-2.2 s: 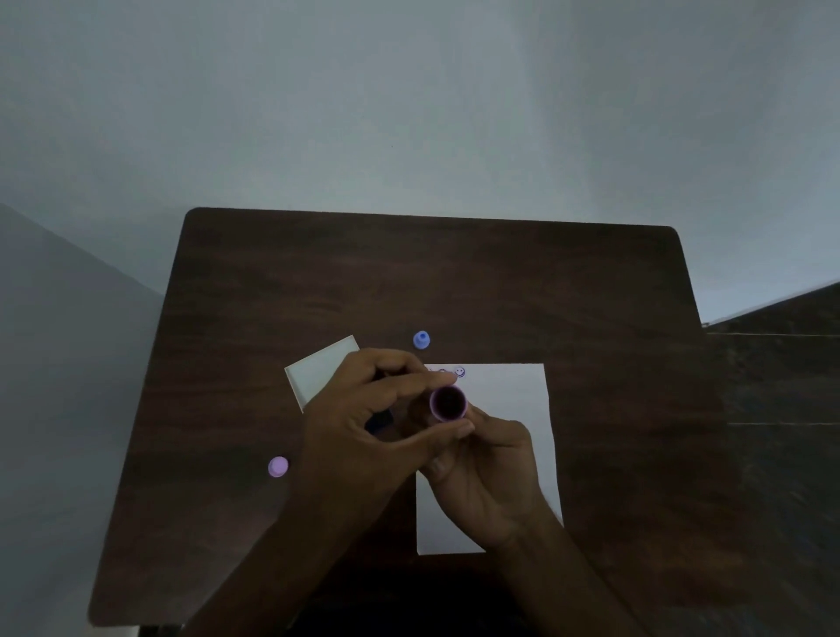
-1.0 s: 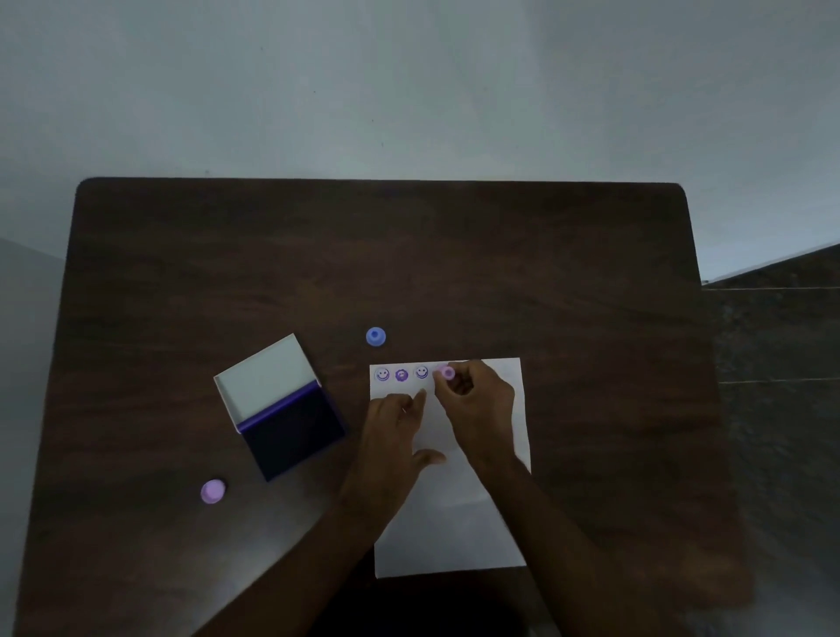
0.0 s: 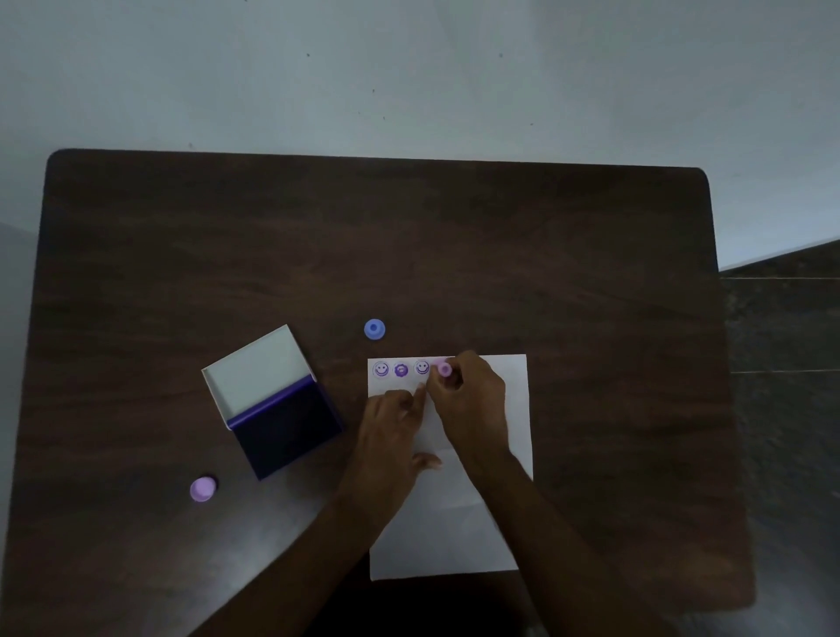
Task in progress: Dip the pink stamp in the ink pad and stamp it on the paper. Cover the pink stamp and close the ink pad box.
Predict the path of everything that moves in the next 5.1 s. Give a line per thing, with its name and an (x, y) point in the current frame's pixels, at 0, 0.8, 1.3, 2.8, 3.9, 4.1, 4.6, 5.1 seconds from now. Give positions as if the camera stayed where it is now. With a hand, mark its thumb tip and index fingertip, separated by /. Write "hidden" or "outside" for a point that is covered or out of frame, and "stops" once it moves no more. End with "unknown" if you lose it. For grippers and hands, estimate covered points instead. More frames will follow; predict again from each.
pink stamp: (444, 369) hidden hidden (324, 491) (238, 518) (235, 518) (209, 531) (203, 556)
pink stamp cap: (202, 489) (202, 489) (202, 489) (202, 489) (192, 497) (163, 503) (156, 546) (174, 563)
left hand: (446, 455)/(417, 384) (446, 448)/(426, 392) (448, 451)/(428, 397) (254, 526)/(263, 502) (200, 508)/(185, 481) (172, 513)/(171, 495) (156, 569)/(140, 530) (172, 589)/(146, 529)
right hand: (431, 368)/(444, 371) (410, 384)/(433, 352) (411, 389)/(435, 353) (333, 496)/(313, 486) (237, 529)/(233, 506) (236, 528)/(231, 509) (226, 534)/(203, 532) (213, 542)/(181, 555)

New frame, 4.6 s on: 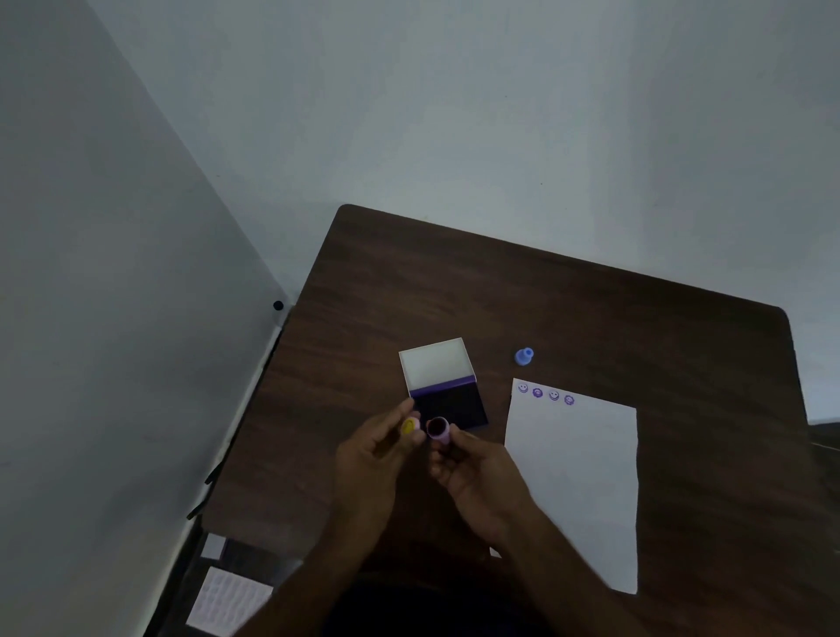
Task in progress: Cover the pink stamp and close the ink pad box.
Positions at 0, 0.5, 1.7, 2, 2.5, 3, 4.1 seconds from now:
pink stamp: (438, 429) (439, 440) (450, 432) (454, 431) (486, 381) (510, 346) (509, 345)
pink stamp cap: (409, 426) (430, 432) (440, 427) (444, 428) (473, 380) hidden hidden
left hand: (417, 434)/(414, 406) (441, 439)/(428, 401) (450, 439)/(433, 404) (453, 438)/(436, 419) (468, 398)/(455, 360) (479, 363)/(483, 346) (393, 361)/(391, 355)
right hand: (451, 434)/(433, 430) (444, 434)/(429, 433) (455, 422)/(434, 419) (460, 422)/(440, 426) (484, 381)/(481, 381) (509, 338)/(523, 347) (472, 358)/(466, 340)

